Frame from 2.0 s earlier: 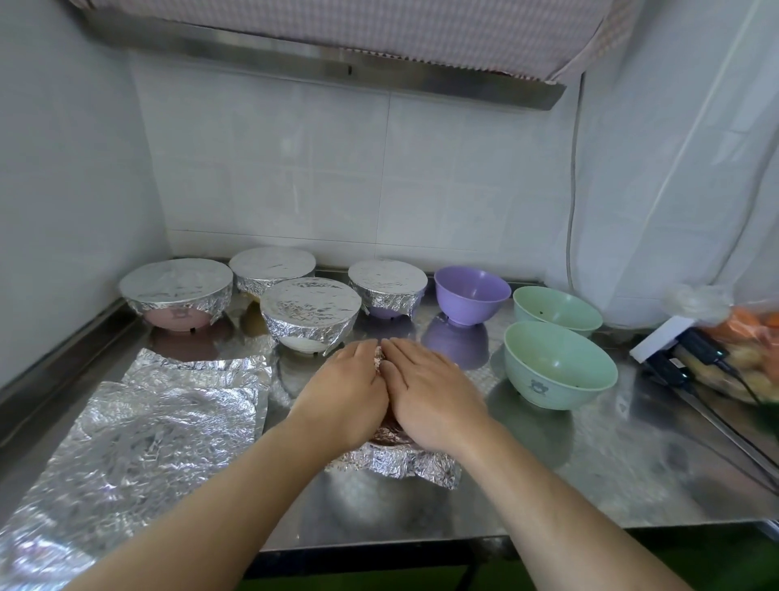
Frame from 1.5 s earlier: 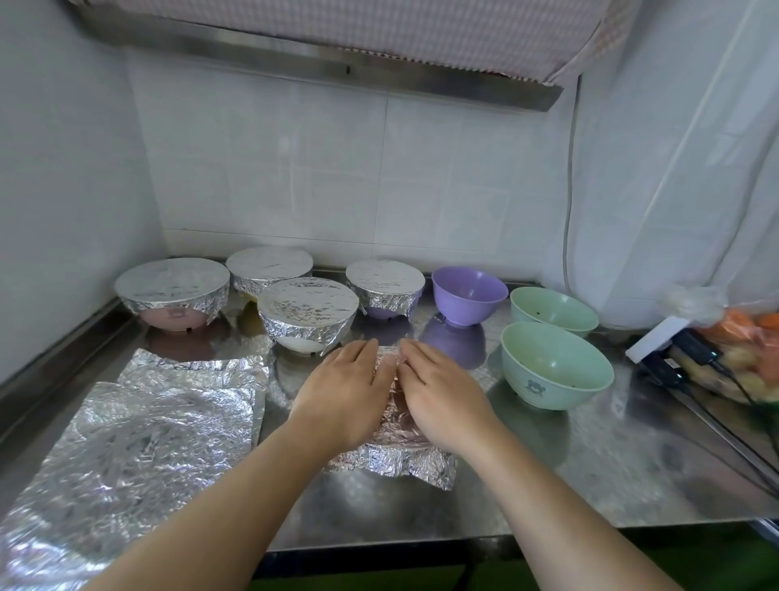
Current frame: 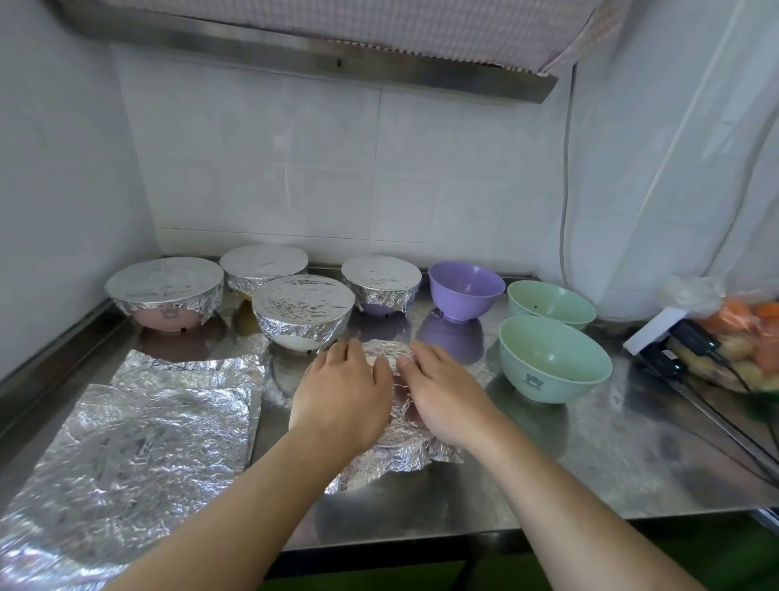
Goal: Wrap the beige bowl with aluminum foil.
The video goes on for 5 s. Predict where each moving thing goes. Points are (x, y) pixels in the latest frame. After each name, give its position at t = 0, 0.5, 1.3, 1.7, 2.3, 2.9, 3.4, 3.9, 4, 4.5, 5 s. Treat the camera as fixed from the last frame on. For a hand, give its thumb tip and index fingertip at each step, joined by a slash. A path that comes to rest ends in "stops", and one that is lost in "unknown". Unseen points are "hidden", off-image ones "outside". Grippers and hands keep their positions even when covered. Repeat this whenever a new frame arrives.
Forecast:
left hand: (370, 377)/(364, 371) (369, 352)/(371, 371) (385, 365)/(376, 369) (366, 384)/(355, 381) (374, 358)/(369, 365) (379, 365)/(370, 375) (378, 365)/(379, 370) (379, 360)/(379, 359) (381, 357)/(383, 353) (387, 355)/(374, 360) (386, 359)/(369, 358)
right hand: (404, 360)/(405, 351) (405, 362)/(403, 377) (413, 373)/(406, 373) (392, 357)/(387, 344) (415, 390)/(415, 396) (418, 380)/(413, 390) (403, 356)/(391, 343) (398, 355)/(384, 339) (399, 354)/(389, 343) (399, 357)/(392, 339) (405, 366)/(404, 361)

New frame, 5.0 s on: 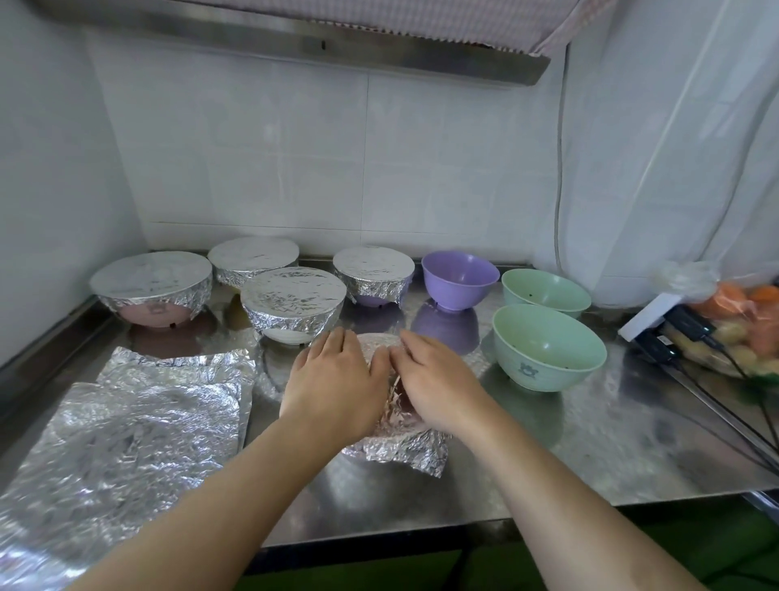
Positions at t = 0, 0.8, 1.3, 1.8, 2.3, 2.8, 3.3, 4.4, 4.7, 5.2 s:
foil-covered beige bowl: (393, 400) (386, 395) (385, 395) (381, 394) (384, 395) (372, 391) (374, 393) (381, 393) stops
left hand: (376, 351)/(361, 350) (355, 366)/(352, 360) (355, 345)/(343, 321) (363, 350)/(331, 313) (370, 362)/(325, 323) (397, 404)/(338, 340) (410, 450)/(330, 327) (380, 359)/(323, 309) (317, 352)/(317, 329) (334, 340)/(328, 318)
right hand: (397, 357)/(396, 352) (396, 344)/(396, 332) (416, 351)/(406, 338) (397, 354)/(395, 352) (398, 352)/(420, 319) (396, 341)/(412, 312) (386, 381)/(426, 326) (408, 336)/(415, 312) (424, 351)/(414, 334) (419, 326)/(407, 313)

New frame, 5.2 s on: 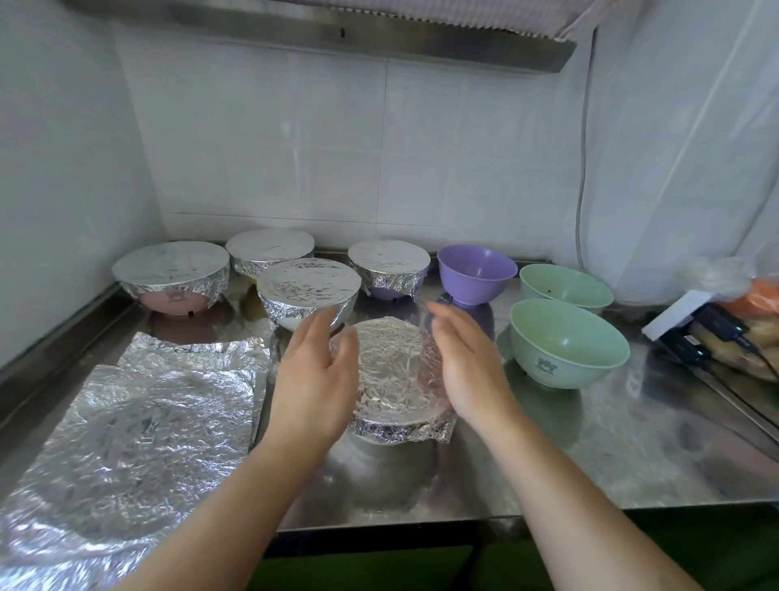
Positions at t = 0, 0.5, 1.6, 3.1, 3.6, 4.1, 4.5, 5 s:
foil-covered beige bowl: (394, 379) (396, 380) (395, 379) (404, 380) (412, 382) (402, 373) (403, 374) (410, 381)
left hand: (349, 328)/(342, 306) (364, 324)/(376, 322) (319, 378)/(336, 342) (358, 336)/(340, 325) (390, 348)/(368, 316) (362, 348)/(343, 323) (340, 342)/(347, 321) (383, 344)/(363, 316)
right hand: (435, 317)/(422, 304) (401, 316)/(385, 331) (451, 350)/(433, 341) (444, 327)/(425, 324) (402, 323)/(392, 306) (437, 324)/(420, 319) (449, 329)/(431, 329) (396, 322)/(381, 314)

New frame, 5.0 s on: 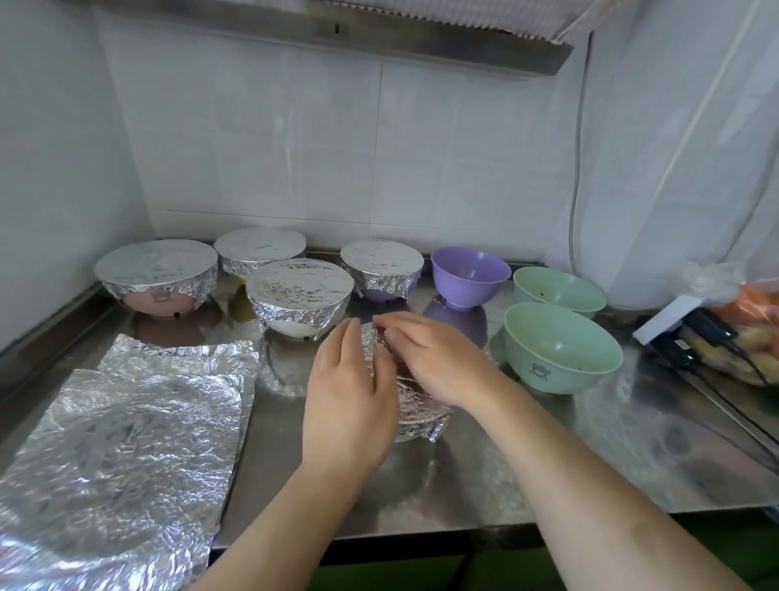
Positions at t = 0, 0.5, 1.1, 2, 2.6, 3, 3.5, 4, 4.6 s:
left hand: (376, 349)/(355, 319) (342, 357)/(333, 328) (343, 348)/(339, 327) (353, 351)/(325, 330) (363, 349)/(328, 324) (345, 345)/(343, 327) (340, 349)/(334, 324) (333, 360)/(355, 338) (346, 348)/(357, 328)
right hand: (389, 326)/(374, 318) (431, 321)/(412, 322) (478, 349)/(453, 342) (454, 318)/(440, 321) (420, 310)/(410, 301) (426, 325)/(413, 329) (431, 326)/(409, 323) (443, 323)/(425, 326) (471, 362)/(450, 346)

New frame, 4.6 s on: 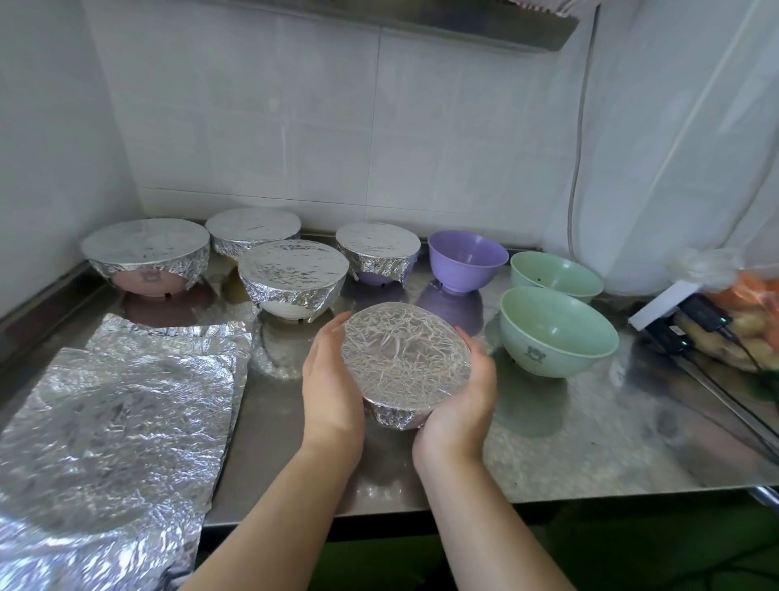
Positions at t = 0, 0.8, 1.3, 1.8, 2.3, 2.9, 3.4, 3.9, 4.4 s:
left hand: (340, 328)/(351, 309) (333, 331)/(323, 315) (304, 317)/(331, 322) (319, 337)/(328, 309) (349, 327)/(334, 297) (321, 339)/(334, 309) (330, 351)/(360, 326) (431, 434)/(341, 319) (426, 432)/(357, 332)
right hand: (466, 344)/(446, 328) (427, 290)/(407, 290) (437, 301)/(415, 317) (430, 307)/(404, 314) (387, 292)/(370, 295) (432, 292)/(403, 308) (462, 328)/(421, 323) (423, 423)/(429, 340) (413, 436)/(431, 346)

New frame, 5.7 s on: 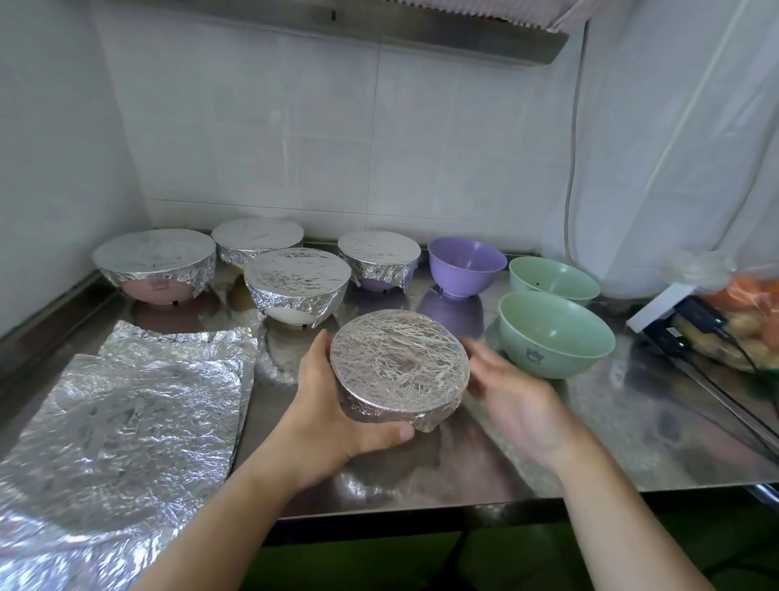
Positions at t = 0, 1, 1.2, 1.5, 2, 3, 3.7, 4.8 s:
left hand: (416, 439)/(336, 322) (427, 432)/(336, 302) (426, 435)/(338, 306) (410, 423)/(339, 313) (344, 328)/(357, 312) (349, 335)/(336, 323) (333, 334)/(329, 310) (413, 375)/(345, 318)
right hand: (453, 372)/(436, 344) (422, 295)/(396, 314) (422, 292)/(396, 317) (467, 304)/(448, 308) (468, 347)/(442, 331) (444, 310)/(420, 316) (451, 316)/(423, 317) (427, 370)/(445, 325)

